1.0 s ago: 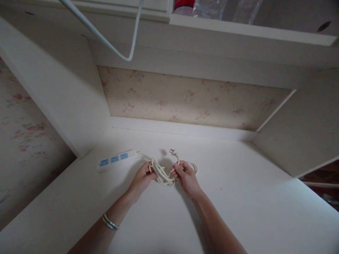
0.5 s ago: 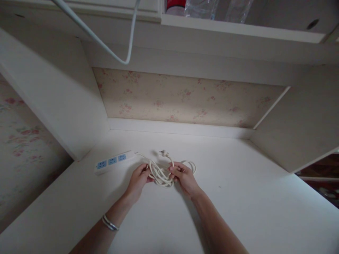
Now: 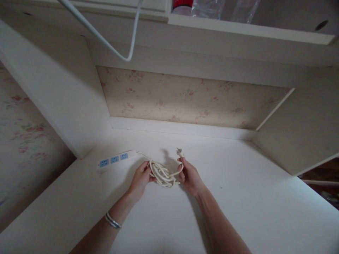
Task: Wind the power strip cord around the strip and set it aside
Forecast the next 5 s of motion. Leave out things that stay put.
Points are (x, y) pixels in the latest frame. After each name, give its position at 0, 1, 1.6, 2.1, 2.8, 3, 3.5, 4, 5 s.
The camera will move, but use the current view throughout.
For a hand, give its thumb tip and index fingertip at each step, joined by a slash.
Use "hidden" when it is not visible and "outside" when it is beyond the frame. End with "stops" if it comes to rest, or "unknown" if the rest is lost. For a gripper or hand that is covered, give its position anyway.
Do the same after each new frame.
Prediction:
white power strip with cord: (159, 173) (160, 171) (159, 173) (162, 167) (158, 166) (157, 166) (162, 166) (166, 166) (164, 169)
left hand: (155, 165)/(157, 165) (159, 170)/(159, 170) (157, 169)/(154, 170) (165, 176)/(162, 173) (161, 176)/(161, 173) (162, 177)/(165, 174) (164, 174)/(166, 177) (162, 170)/(160, 178) (158, 167)/(161, 170)
right hand: (184, 158)/(178, 161) (180, 161)/(180, 163) (176, 163)/(175, 167) (178, 162)/(177, 165) (167, 180)/(171, 157) (165, 176)/(166, 163) (174, 165)/(172, 163) (181, 161)/(181, 162) (182, 163)/(184, 153)

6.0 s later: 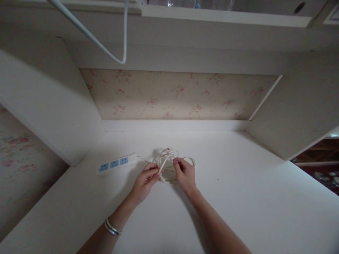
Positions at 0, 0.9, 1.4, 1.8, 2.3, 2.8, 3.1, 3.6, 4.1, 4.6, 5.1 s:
white power strip with cord: (163, 166) (157, 168) (158, 169) (157, 171) (159, 173) (164, 185) (163, 188) (163, 184) (157, 171) (161, 167) (162, 168)
left hand: (161, 173)/(165, 175) (158, 169)/(160, 168) (160, 171)/(158, 173) (160, 170)/(157, 169) (158, 169)/(159, 165) (158, 169)/(158, 173) (159, 171)/(160, 175) (155, 168)/(156, 173) (150, 163)/(146, 168) (164, 175)/(165, 177) (155, 170)/(159, 174)
right hand: (174, 161)/(170, 161) (170, 162)/(171, 161) (170, 162)/(168, 156) (162, 152)/(164, 150) (189, 124)/(191, 126) (189, 152)/(191, 157) (183, 152)/(182, 155) (189, 153)/(189, 154) (173, 168)/(172, 160) (181, 159)/(180, 160) (194, 156)/(193, 158)

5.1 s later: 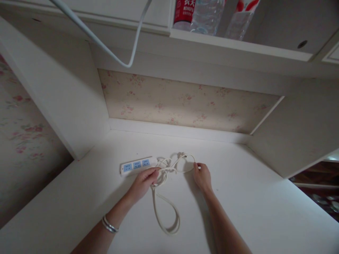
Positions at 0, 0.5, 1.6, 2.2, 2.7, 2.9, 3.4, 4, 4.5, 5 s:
white power strip with cord: (164, 171) (166, 171) (163, 170) (169, 173) (161, 171) (161, 171) (165, 174) (160, 171) (155, 161) (156, 159)
left hand: (160, 172)/(162, 177) (162, 189)/(164, 190) (156, 170)/(157, 169) (147, 169)/(149, 159) (122, 148)/(123, 142) (120, 146)/(121, 141) (169, 179)/(171, 172) (156, 168)/(155, 167) (148, 161)/(146, 163) (154, 161)/(155, 160)
right hand: (196, 162)/(194, 164) (197, 161)/(196, 164) (184, 170)/(181, 173) (209, 160)/(204, 162) (215, 161)/(213, 161) (211, 161)/(212, 159) (205, 163)/(209, 157) (196, 166)/(197, 159) (195, 172)/(190, 163) (176, 179)/(172, 179)

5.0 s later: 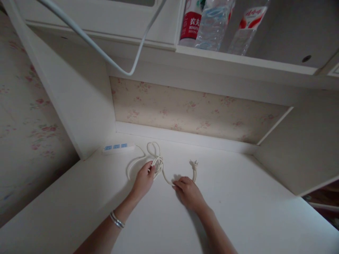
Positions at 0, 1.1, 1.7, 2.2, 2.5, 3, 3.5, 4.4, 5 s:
white power strip with cord: (157, 164) (161, 172) (161, 170) (168, 169) (172, 170) (171, 172) (170, 176) (172, 180) (170, 173)
left hand: (156, 166)/(157, 165) (159, 169)/(160, 166) (161, 171)/(160, 167) (170, 184)/(172, 181) (171, 188)/(170, 192) (168, 187)/(168, 186) (160, 170)/(165, 172) (163, 238)/(167, 238) (169, 197)/(175, 199)
right hand: (177, 187)/(173, 186) (177, 180)/(172, 179) (177, 184)/(174, 183) (174, 181)/(171, 174) (180, 174)/(179, 173) (186, 173)/(185, 170) (187, 176)/(183, 174) (193, 175)/(191, 178) (191, 172)/(187, 174)

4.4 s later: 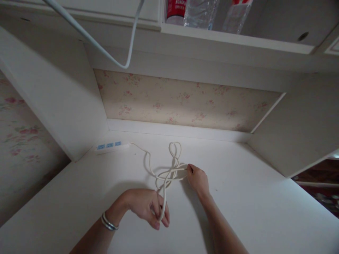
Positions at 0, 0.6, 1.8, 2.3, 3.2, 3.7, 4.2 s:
white power strip with cord: (168, 174) (166, 168) (165, 169) (171, 161) stops
left hand: (160, 233)/(165, 232) (165, 192)/(171, 192) (143, 160)/(149, 156) (151, 165)/(153, 162) (156, 167)/(158, 165) (151, 172)/(157, 167) (160, 179)/(159, 181)
right hand: (190, 167)/(187, 170) (188, 164)/(184, 167) (196, 162)/(192, 165) (203, 161)/(201, 162) (185, 168)/(184, 169) (190, 168)/(191, 164) unknown

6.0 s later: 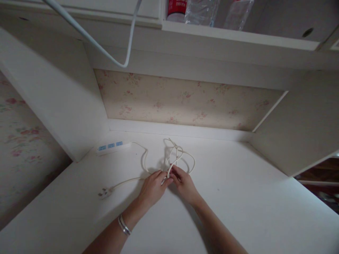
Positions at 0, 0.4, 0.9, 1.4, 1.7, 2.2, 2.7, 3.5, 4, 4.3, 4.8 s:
left hand: (170, 180)/(170, 178) (166, 176)/(167, 180) (156, 168)/(158, 165) (156, 168)/(157, 165) (152, 167)/(155, 164) (152, 171)/(155, 164) (157, 170)/(163, 166) (160, 169)/(160, 170) (160, 168)/(160, 170) (163, 174)/(166, 176) (163, 179)/(167, 183)
right hand: (172, 176)/(167, 171) (171, 178)/(166, 179) (181, 167)/(189, 177) (190, 162)/(189, 168) (205, 158)/(202, 165) (193, 162)/(191, 160) (185, 166)/(184, 171) (223, 156)/(219, 165) (233, 161)/(225, 164) (237, 167)/(231, 166) (207, 163)/(205, 154)

